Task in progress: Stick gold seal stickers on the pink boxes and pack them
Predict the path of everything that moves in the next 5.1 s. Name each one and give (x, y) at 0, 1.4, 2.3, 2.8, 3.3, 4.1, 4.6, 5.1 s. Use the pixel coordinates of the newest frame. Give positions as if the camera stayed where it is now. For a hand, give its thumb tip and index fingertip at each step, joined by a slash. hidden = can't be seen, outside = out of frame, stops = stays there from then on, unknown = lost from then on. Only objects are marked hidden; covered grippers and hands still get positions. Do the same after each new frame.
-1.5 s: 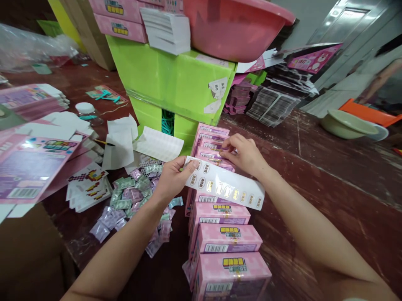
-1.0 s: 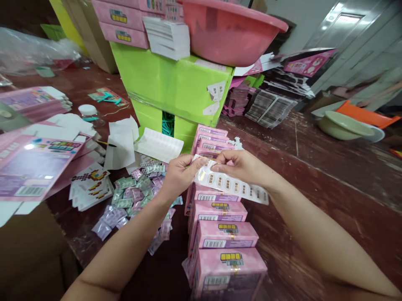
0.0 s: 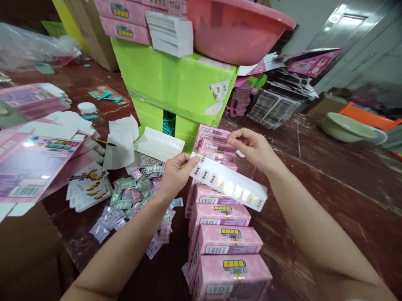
white sheet of gold seal stickers: (227, 183) (228, 176) (213, 188) outside outside outside hidden outside
row of pink boxes: (219, 205) (219, 205) (219, 205) (219, 205) (222, 210) outside outside (207, 213)
left hand: (200, 157)/(196, 167) (196, 150)/(197, 158) (163, 158)/(162, 163) (150, 274)/(149, 281) outside (172, 300)/outside outside outside
right hand: (226, 142)/(227, 142) (218, 136)/(217, 134) (215, 131)/(218, 131) (215, 132)/(215, 128) (209, 132)/(217, 134) outside/(390, 272) (349, 238)/(336, 219) (225, 139)/(214, 140)

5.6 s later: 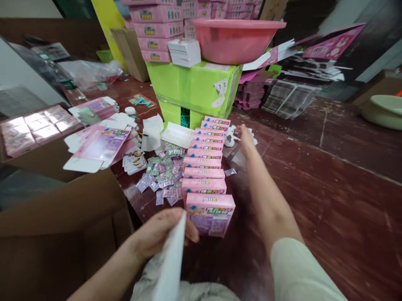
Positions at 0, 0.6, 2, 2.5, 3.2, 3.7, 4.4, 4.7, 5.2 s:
white sheet of gold seal stickers: (172, 261) (208, 286) (195, 266) (199, 267) (200, 268) (188, 251) (185, 252) (185, 251) (176, 242)
left hand: (181, 206)/(189, 227) (168, 265)/(156, 251) (160, 226)/(161, 229) (188, 254)/(185, 248) (184, 251)/(183, 242) (165, 233)/(164, 224) (169, 243)/(168, 233) (163, 228)/(161, 223) (154, 224)/(153, 219)
right hand: (241, 121)/(237, 125) (236, 279)/(232, 274) (226, 253)/(227, 256) (212, 274)/(218, 261) (218, 269)/(224, 268) (220, 260)/(227, 255) (203, 249)/(211, 249) (215, 254)/(211, 230) (222, 227)/(224, 224)

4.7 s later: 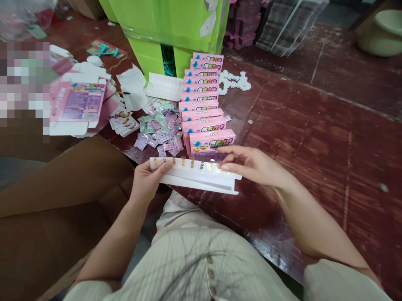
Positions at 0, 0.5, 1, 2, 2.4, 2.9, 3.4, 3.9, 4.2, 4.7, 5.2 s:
white sheet of gold seal stickers: (195, 174) (185, 174) (187, 162) (180, 151) (186, 146) (188, 137) (189, 131) (193, 117) (197, 119) (197, 108) (202, 108)
left hand: (172, 163)/(169, 163) (163, 163)/(160, 162) (162, 151)/(161, 152) (155, 140)/(155, 143) (160, 133)/(159, 137) (161, 121)/(161, 126) (164, 114)/(164, 121) (171, 104)/(172, 112) (172, 102)/(173, 110) (178, 96)/(175, 104) (178, 91)/(176, 100)
right hand: (222, 165)/(215, 156) (226, 143)/(227, 143) (210, 135)/(210, 126) (203, 122)/(203, 123) (197, 114)/(198, 114) (199, 110)/(196, 112) (197, 104)/(200, 102) (192, 95)/(194, 100) (198, 94)/(200, 94) (193, 89)/(194, 94) (200, 86)/(200, 81)

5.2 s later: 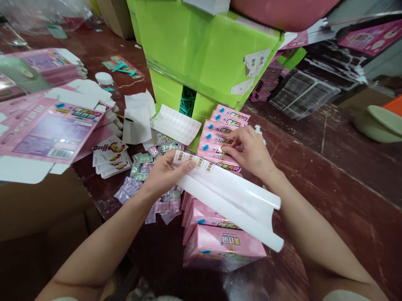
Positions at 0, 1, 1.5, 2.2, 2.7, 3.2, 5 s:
white sheet of gold seal stickers: (229, 195) (240, 184) (236, 178) (240, 176) (238, 177) (239, 182) (142, 239)
left hand: (199, 162)/(192, 163) (198, 140)/(192, 157) (204, 136)/(197, 152) (211, 135)/(210, 145) (210, 136)/(210, 139) (218, 133)/(212, 144) (98, 207)/(93, 209)
right hand: (222, 147)/(223, 142) (225, 133)/(225, 135) (228, 125)/(232, 126) (221, 138)/(219, 140) (230, 118)/(232, 118) (227, 115)/(224, 116) unknown

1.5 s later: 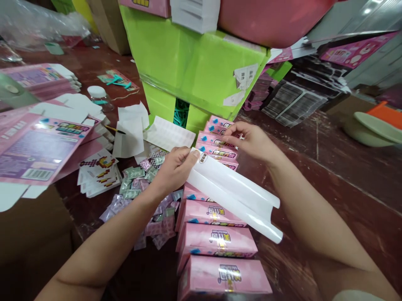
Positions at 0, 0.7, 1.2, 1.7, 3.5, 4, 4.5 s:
white sheet of gold seal stickers: (234, 191) (237, 189) (236, 190) (237, 195) (129, 269) (314, 262) (267, 224)
row of pink boxes: (214, 205) (214, 205) (214, 205) (214, 205) hidden (215, 230) (205, 246)
left hand: (197, 151)/(190, 167) (204, 150)/(203, 160) (203, 150)/(204, 152) (211, 147)/(206, 158) (70, 241)/(66, 242) (349, 244)/(336, 235) unknown
right hand: (222, 138)/(226, 138) (214, 153)/(213, 154) (224, 129)/(227, 130) (221, 127)/(218, 128) unknown

